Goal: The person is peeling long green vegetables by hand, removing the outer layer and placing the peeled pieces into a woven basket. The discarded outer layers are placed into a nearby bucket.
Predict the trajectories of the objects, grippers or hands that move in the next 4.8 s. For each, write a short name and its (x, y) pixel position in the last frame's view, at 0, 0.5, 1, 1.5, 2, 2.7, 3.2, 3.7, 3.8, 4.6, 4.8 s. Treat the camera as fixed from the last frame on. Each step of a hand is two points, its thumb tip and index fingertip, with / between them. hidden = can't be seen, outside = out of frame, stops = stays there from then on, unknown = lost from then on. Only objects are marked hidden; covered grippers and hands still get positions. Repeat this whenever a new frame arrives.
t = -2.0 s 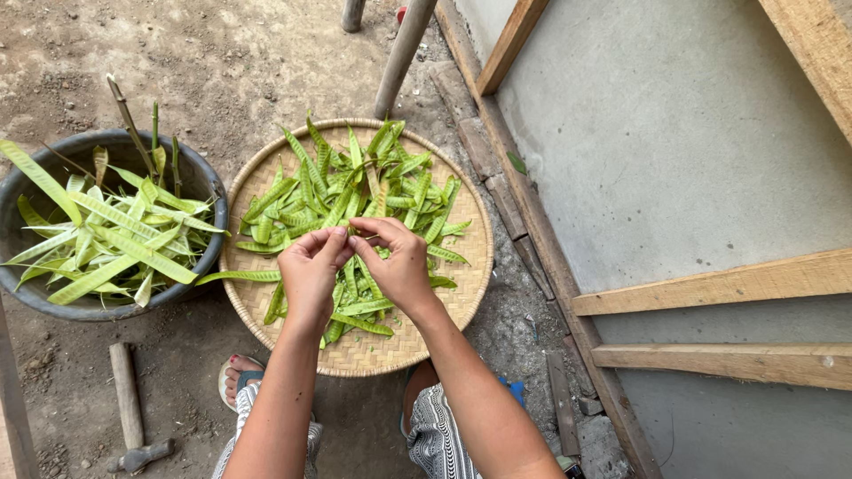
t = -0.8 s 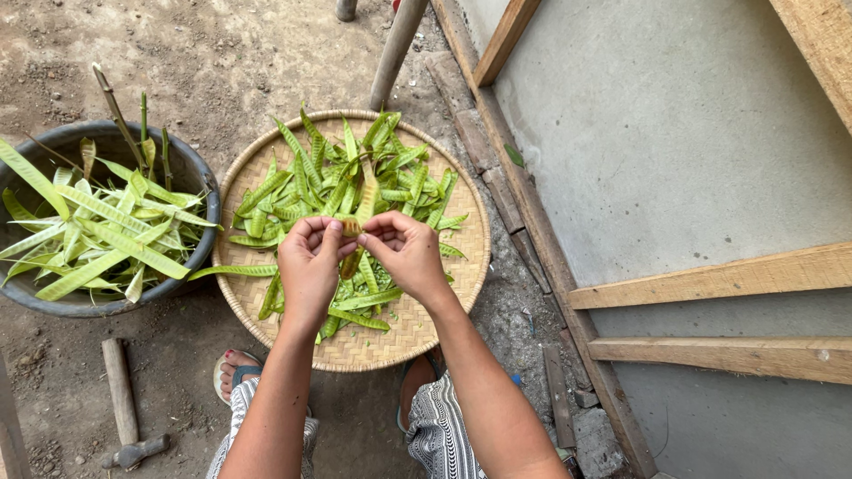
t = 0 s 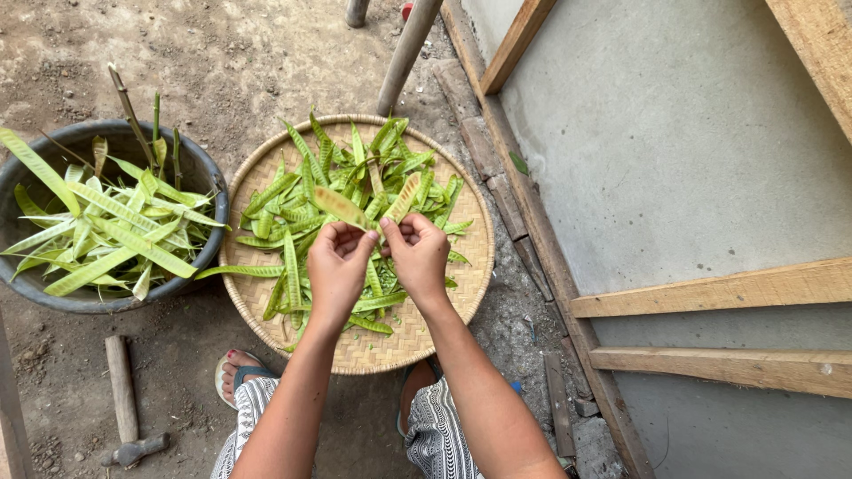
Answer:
yellowish split pod with brown marks: (374, 229) (371, 232) (378, 256) (361, 226) (358, 234) (355, 242) (370, 228) (337, 219) (332, 219) (360, 212) (350, 221)
left hand: (374, 231)/(362, 228) (299, 216)/(297, 217) (336, 229)/(332, 231) (362, 235)/(360, 229) (360, 237)/(353, 232) (366, 246)/(363, 239) (365, 245)/(368, 239) (334, 222)/(346, 214) (324, 218)/(336, 209) (360, 234)/(364, 233) (348, 231)/(354, 233)
right hand: (384, 220)/(386, 229) (440, 209)/(436, 213) (406, 216)/(405, 211) (376, 236)/(375, 220) (377, 238)/(376, 234) (363, 242)/(359, 217) (390, 227)/(385, 219) (377, 253)/(379, 251) (359, 274)/(361, 249) (375, 244)/(372, 233) (367, 246)/(366, 237)

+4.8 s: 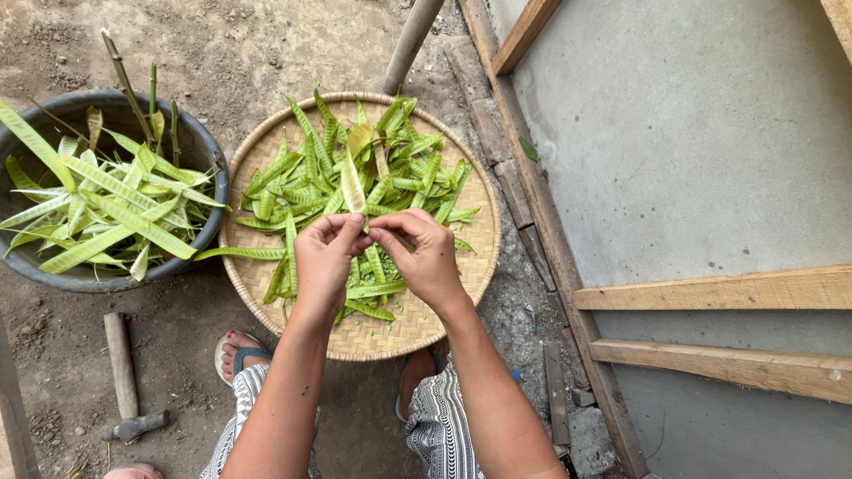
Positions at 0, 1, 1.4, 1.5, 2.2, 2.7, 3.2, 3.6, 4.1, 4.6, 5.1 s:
yellowish split pod with brown marks: (359, 208) (341, 213) (341, 215) (344, 214) (208, 198) (117, 226) stops
long flat green pod: hidden hidden hidden hidden hidden hidden (336, 229) (308, 295) (368, 263) (374, 250) (200, 219)
left hand: (355, 217)/(360, 219) (336, 208)/(340, 215) (332, 208)/(338, 211) (341, 212)/(344, 219) (196, 199)/(203, 202) (200, 231)/(210, 222) (306, 229)/(294, 231) (297, 207)/(306, 196) (372, 247)/(370, 238) (367, 253)/(365, 248) (208, 200)/(217, 201)
right hand: (375, 233)/(374, 224) (358, 246)/(360, 234) (381, 218)/(382, 217) (387, 212)/(388, 207) (420, 227)/(421, 224) (346, 239)/(344, 231) (343, 250)/(334, 257) (341, 310)/(336, 309) (375, 251)/(376, 243) (381, 249)/(385, 248) (330, 299)/(337, 297)

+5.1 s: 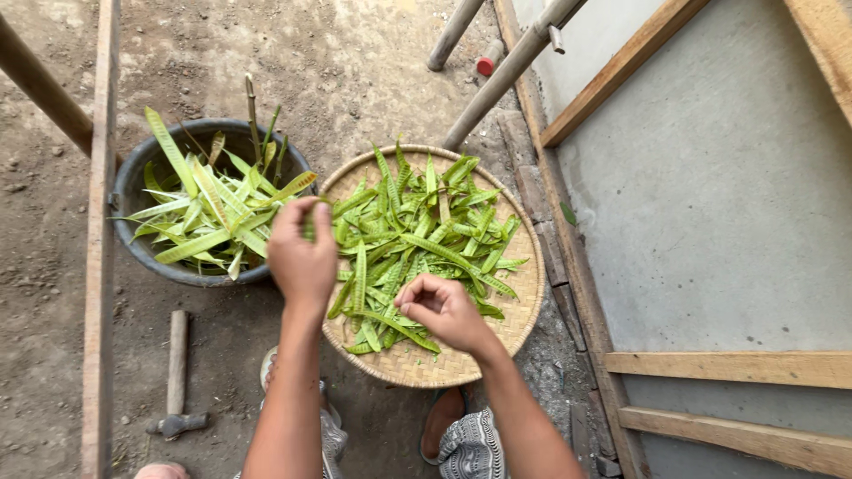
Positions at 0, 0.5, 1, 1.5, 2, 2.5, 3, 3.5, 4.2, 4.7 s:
long flat green pod: (310, 224) (302, 226) (452, 269) (457, 250) (448, 262) (434, 257) (454, 289) (438, 312) (452, 266) (437, 259)
left hand: (320, 208)/(325, 210) (297, 226)/(294, 219) (447, 261)/(441, 256) (450, 263)/(451, 257) (447, 261)/(442, 258) (421, 251)/(418, 252) (436, 254)/(437, 251) (435, 255)/(436, 257) (437, 254)/(439, 244) (436, 258)/(433, 245)
right hand: (404, 309)/(409, 307) (316, 207)/(310, 201) (462, 268)/(461, 257) (464, 268)/(468, 257) (456, 263)/(457, 260) (456, 250)/(452, 248) (453, 259)/(449, 252) (451, 261)/(444, 252) (465, 250)/(461, 243) (446, 262)/(443, 255)

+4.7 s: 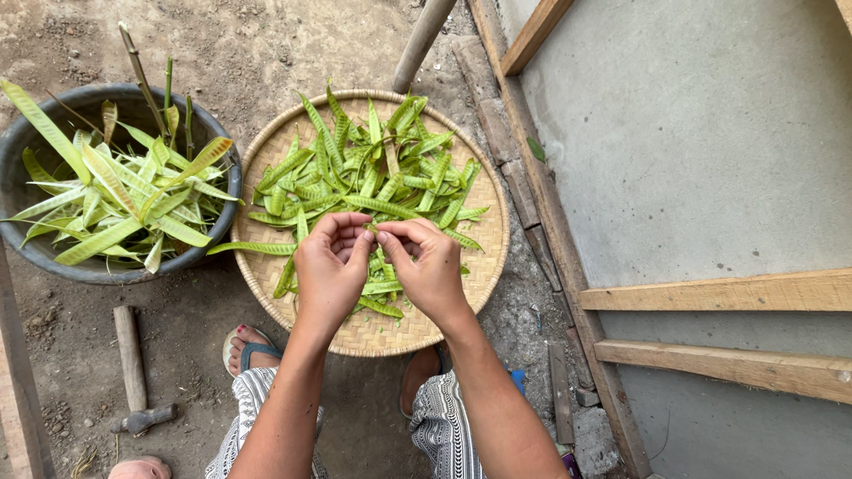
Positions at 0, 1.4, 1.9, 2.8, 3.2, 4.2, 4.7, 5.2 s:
long flat green pod: (371, 233) (376, 223) (386, 266) (376, 262) (367, 228) (294, 241) (316, 256) (354, 227)
left hand: (371, 231)/(366, 217) (338, 224)/(339, 220) (372, 236)/(372, 228) (364, 226)/(365, 230) (364, 230)/(363, 230) (308, 268)/(294, 256) (308, 245)/(296, 246) (355, 235)/(352, 236)
right hand: (381, 235)/(378, 227) (429, 194)/(425, 193) (392, 222)/(387, 219) (387, 217)/(383, 204) (377, 225)/(371, 216) (239, 184)/(246, 189) (245, 149)/(253, 157) (378, 255)/(377, 231)

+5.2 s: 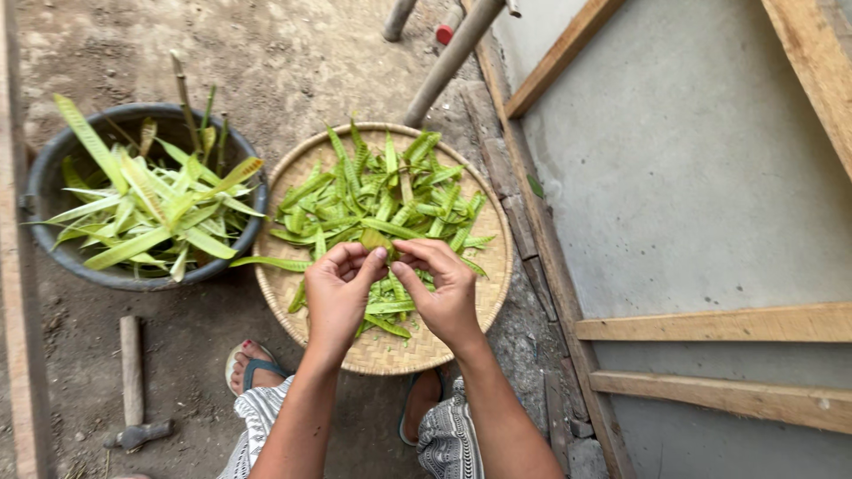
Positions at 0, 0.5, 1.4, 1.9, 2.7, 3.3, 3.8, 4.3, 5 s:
long flat green pod: (378, 243) (385, 240) (377, 234) (386, 236) (393, 258) (388, 257) (382, 247) (372, 234) (395, 245)
left hand: (378, 252)/(375, 252) (386, 246)/(388, 251) (388, 243)/(386, 238) (396, 247)/(396, 240) (386, 247)/(386, 246) (384, 246)/(389, 246) (380, 237)/(380, 238) (382, 239)/(382, 232) (405, 246)/(402, 243)
right hand: (399, 271)/(400, 249) (401, 256)/(404, 245) (398, 254)/(400, 235) (407, 248)/(406, 239) (412, 244)/(408, 241) (404, 242)/(401, 240) (410, 241)/(409, 233) (396, 247)/(400, 233) (420, 238)/(419, 236)

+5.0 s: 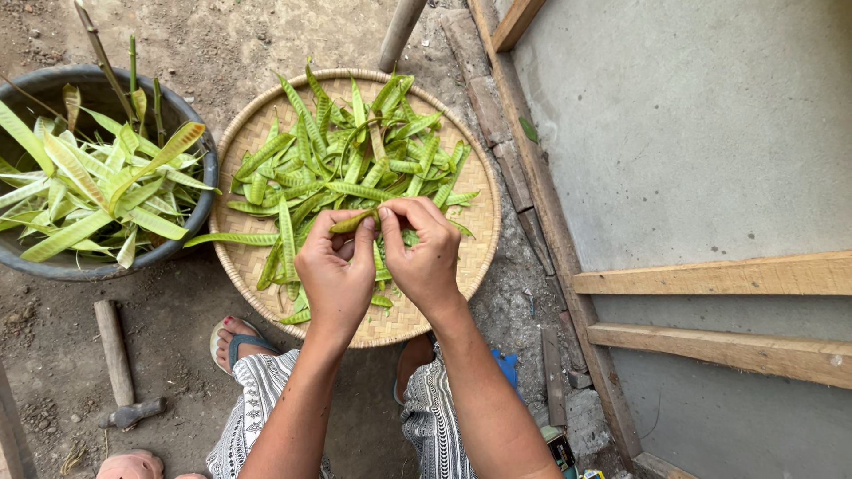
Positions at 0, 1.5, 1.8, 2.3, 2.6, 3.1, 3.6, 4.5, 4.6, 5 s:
long flat green pod: (357, 220) (332, 225) (261, 194) (275, 181) (286, 204) (343, 219) (353, 218) (346, 217) stops
left hand: (369, 219)/(365, 216) (328, 224)/(327, 228) (243, 218)/(237, 223) (247, 224)/(234, 225) (268, 221)/(256, 225) (352, 226)/(353, 215) (366, 223)/(366, 215) (358, 218)/(363, 215) (352, 216)/(356, 213) (352, 215)/(355, 207)
right hand: (385, 210)/(384, 206) (385, 199)/(371, 202) (361, 233)/(355, 223) (236, 195)/(229, 183) (380, 188)/(376, 177) (365, 239)/(370, 211) (388, 219)/(385, 210) (397, 205)/(391, 200) (401, 205)/(403, 192) (376, 217)/(381, 198)

